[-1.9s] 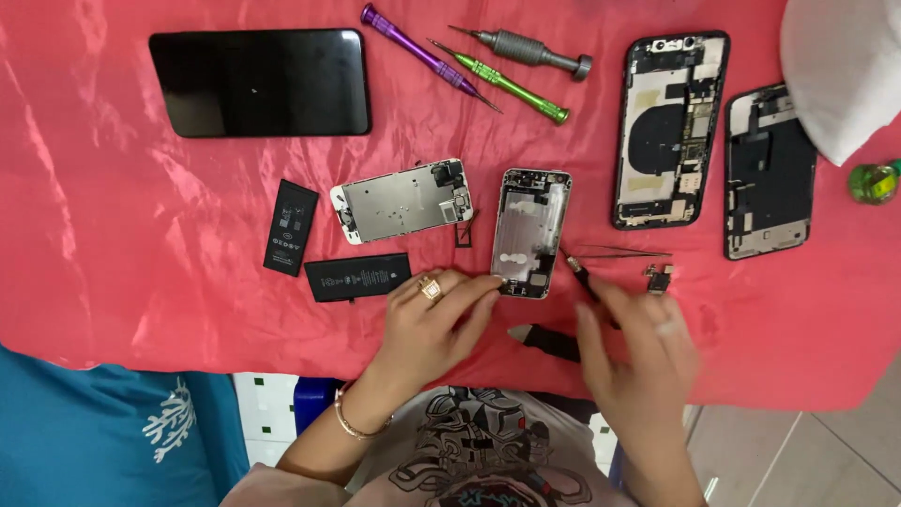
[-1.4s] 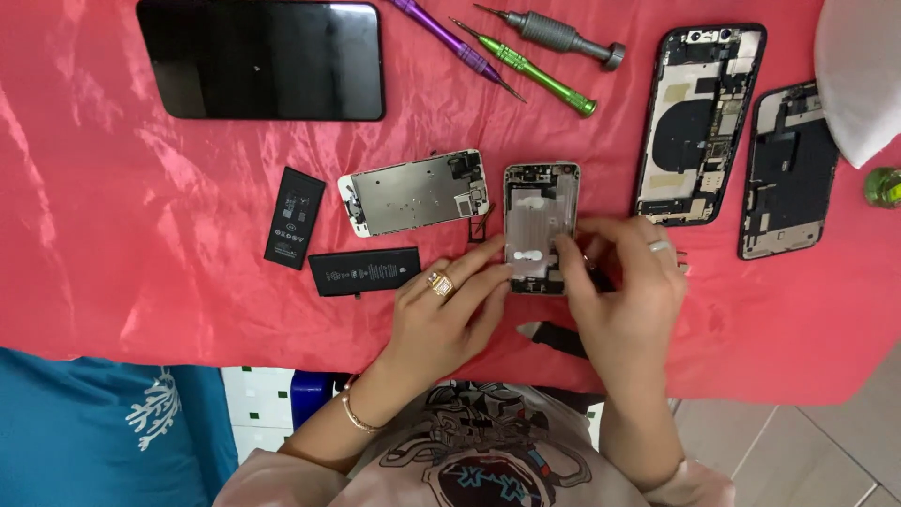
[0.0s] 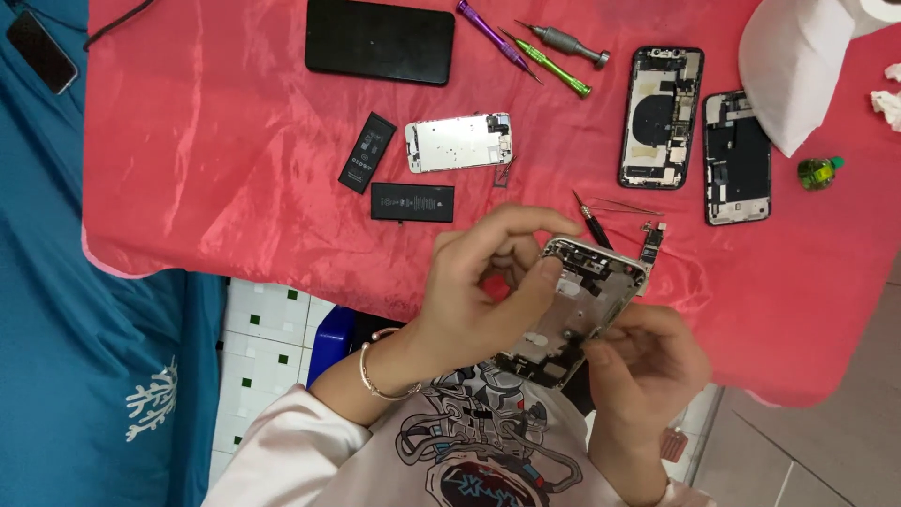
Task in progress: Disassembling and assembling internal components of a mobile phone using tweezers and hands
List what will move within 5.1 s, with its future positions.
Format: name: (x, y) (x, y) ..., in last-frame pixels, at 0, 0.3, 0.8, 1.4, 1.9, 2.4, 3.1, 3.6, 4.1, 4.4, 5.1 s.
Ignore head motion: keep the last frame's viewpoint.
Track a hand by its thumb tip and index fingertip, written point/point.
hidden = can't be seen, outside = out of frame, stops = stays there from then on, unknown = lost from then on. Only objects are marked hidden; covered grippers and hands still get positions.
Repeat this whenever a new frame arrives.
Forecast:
small silver phone housing: (570, 310) (575, 302) (568, 296) (551, 269) (538, 308) (539, 324) (517, 287) (450, 261) (479, 262) (495, 267) (490, 279)
black precision screwdriver: (594, 225) (594, 225) (594, 225) (594, 225) (594, 225) (594, 225) (594, 225) (598, 237) (603, 267) (576, 294) (580, 289)
left hand: (556, 257)/(573, 230) (557, 254)/(574, 231) (555, 248)/(563, 257) (541, 241)/(565, 217) (526, 277)/(547, 264) (530, 283)/(541, 297) (508, 269)/(528, 259) (431, 222)/(470, 202) (460, 218)/(504, 202) (479, 223)/(526, 211) (474, 251)/(536, 225)
right hand: (592, 341)/(617, 319) (578, 335)/(614, 319) (565, 336)/(599, 323) (575, 281)/(588, 275) (592, 298)/(606, 268) (596, 303)/(632, 241) (565, 275)/(577, 236) (597, 241)/(608, 222) (607, 258)/(598, 241) (550, 273)/(563, 254) (548, 267)/(559, 253)

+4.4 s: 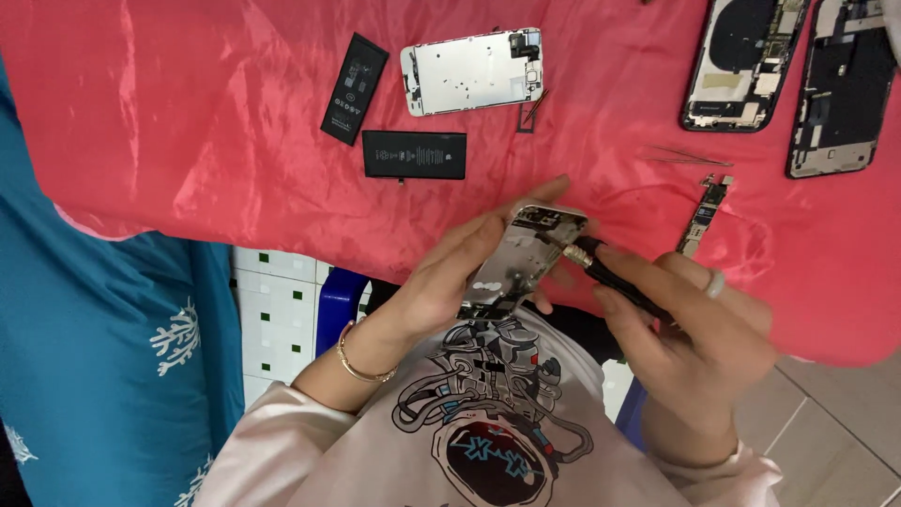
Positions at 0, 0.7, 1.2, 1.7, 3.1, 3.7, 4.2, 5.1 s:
small silver phone housing: (520, 262) (510, 277) (515, 286) (523, 284) (526, 270) (529, 291) (533, 280) (528, 269)
left hand: (501, 220)/(561, 187) (493, 256)/(575, 207) (500, 245)/(573, 225) (508, 249)/(578, 205) (524, 265)/(565, 208) (526, 272)/(567, 211) (531, 254)/(572, 206) (530, 239)/(569, 191)
right hand: (591, 275)/(611, 253) (590, 270)/(606, 253) (586, 281)/(597, 258) (587, 279)/(600, 258) (596, 284)/(605, 263) (605, 288)/(605, 277) (600, 277)/(590, 264) (594, 266)/(597, 235)

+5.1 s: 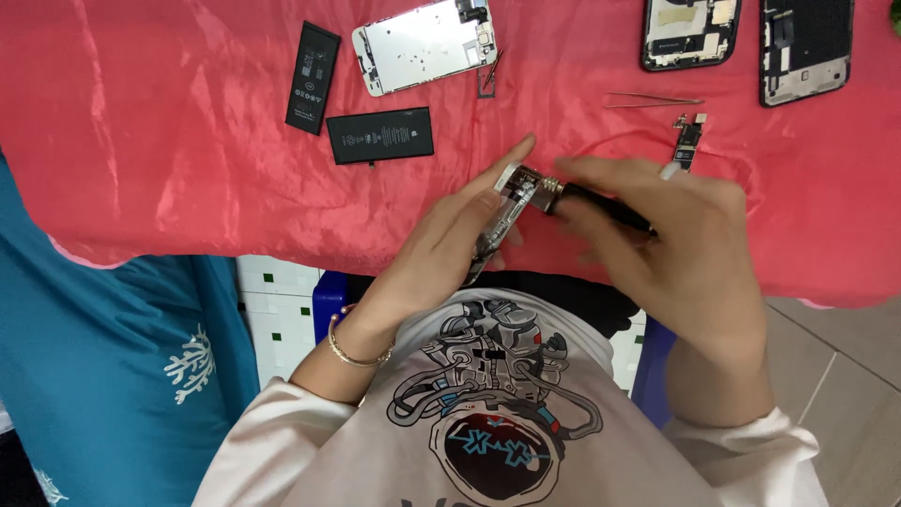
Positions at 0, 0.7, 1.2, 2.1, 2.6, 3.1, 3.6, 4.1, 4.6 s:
small silver phone housing: (500, 221) (501, 215) (505, 217) (486, 187) (483, 166) (481, 169) (495, 141) (480, 139) (477, 138)
black precision screwdriver: (597, 204) (601, 192) (597, 197) (580, 158) (574, 135) (574, 136) (581, 129) (585, 147) (733, 104)
left hand: (495, 187)/(533, 137) (496, 177)/(533, 134) (499, 184)/(534, 134) (479, 144)/(514, 95) (467, 120)/(510, 77) (466, 118)/(510, 80) (480, 130)/(480, 82) (491, 133)/(487, 90) (429, 46)/(427, 37)
right hand: (564, 205)/(562, 172) (570, 198)/(565, 159) (567, 196)/(562, 178) (553, 152)/(538, 137) (546, 127)/(537, 119) (545, 130)/(540, 119) (551, 123)/(548, 115) (548, 143)/(545, 136) (704, 93)/(718, 75)

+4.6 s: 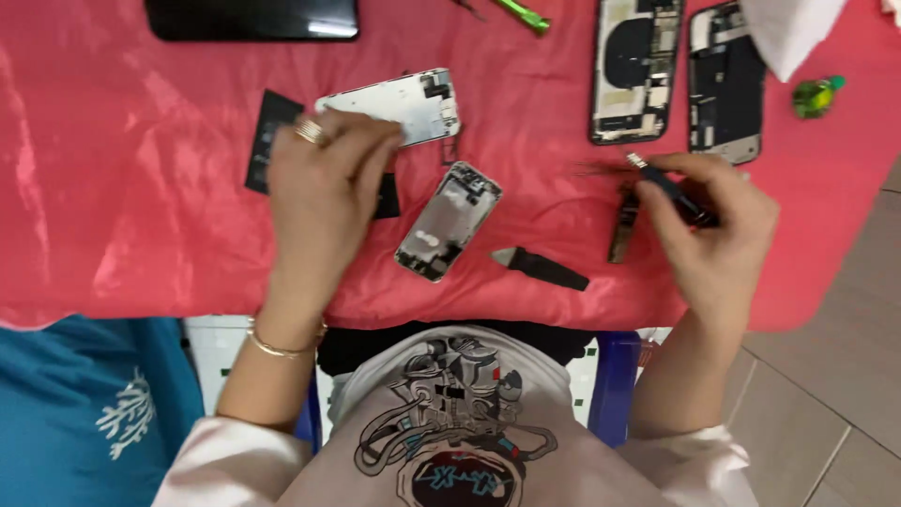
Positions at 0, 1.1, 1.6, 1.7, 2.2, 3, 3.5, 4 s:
small silver phone housing: (448, 221) (448, 221) (455, 214) (457, 213) (466, 201) (458, 203) stops
black precision screwdriver: (670, 190) (680, 169) (660, 168) stops
thin metal tweezers: (605, 169) (605, 169) (591, 168) (591, 169) (544, 205) (493, 187) stops
left hand: (398, 134)/(397, 126) (364, 150)/(370, 135) (441, 194)/(429, 182) (447, 189)/(436, 173) (456, 162)/(451, 149) (442, 169)/(443, 149) stops
right hand: (647, 180)/(657, 167) (675, 166)/(679, 145) (603, 164)/(616, 149) (605, 158)/(610, 154) (547, 205)/(551, 194) (499, 188)/(500, 183) (492, 192)/(495, 186) (494, 196)/(502, 186)

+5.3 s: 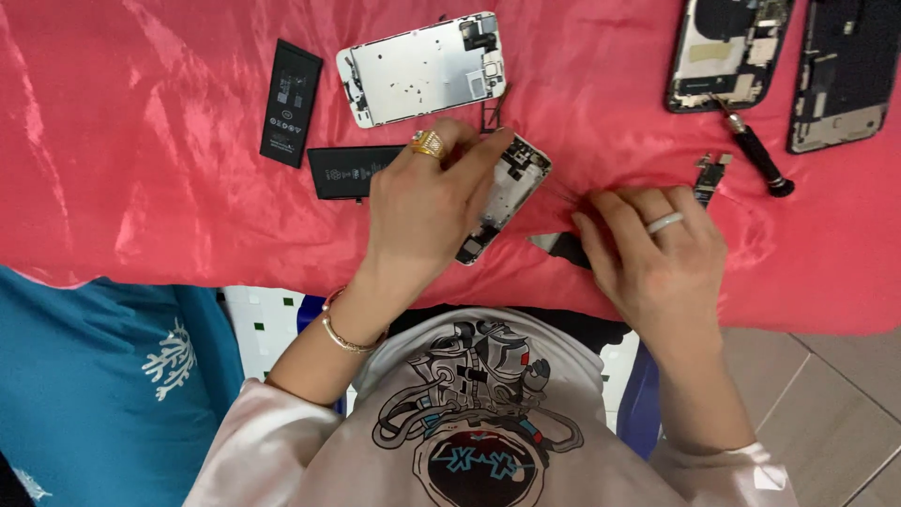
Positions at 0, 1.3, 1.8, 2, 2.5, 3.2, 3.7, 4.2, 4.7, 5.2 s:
black precision screwdriver: (756, 152) (801, 153) (803, 146) (797, 145) (798, 156) (804, 154) (579, 175) (552, 162) (544, 161) (528, 155)
left hand: (485, 158)/(504, 128) (490, 176)/(490, 139) unknown
right hand: (578, 203)/(595, 194) (813, 169)/(818, 148) (827, 157)/(817, 132) (801, 150)/(796, 131) (785, 154)/(792, 126) (802, 150)/(805, 128) (560, 170)/(558, 152) (528, 152)/(524, 138) (528, 157)/(526, 133) (562, 160)/(537, 176)

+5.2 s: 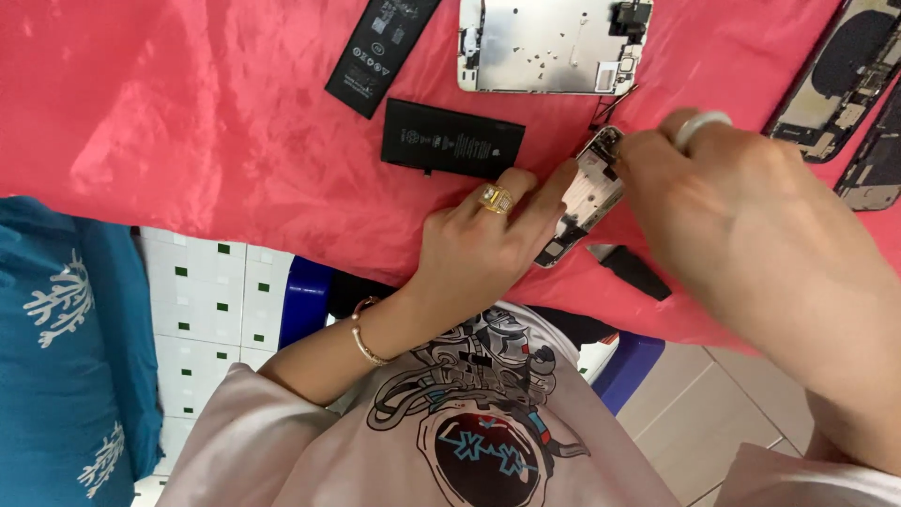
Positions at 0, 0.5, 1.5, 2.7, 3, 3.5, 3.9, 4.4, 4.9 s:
black precision screwdriver: (651, 171) (635, 163) (645, 174) (736, 217) (756, 251) (775, 241) (743, 187) outside (869, 225)
left hand: (554, 200)/(568, 167) (553, 206)/(566, 171) (555, 209)/(568, 174) (564, 202)/(574, 170) (627, 236)/(617, 183) (604, 147)/(592, 141) (585, 53)/(577, 45) (568, 140)/(575, 126) (559, 193)/(572, 172)
right hand: (709, 192)/(678, 202) (633, 172)/(674, 180) (654, 181)/(643, 159) (707, 207)/(716, 205) (708, 243)/(721, 234) (729, 228)/(745, 217) (743, 189)/(751, 168) (900, 239)/outside (863, 208)/(885, 200)

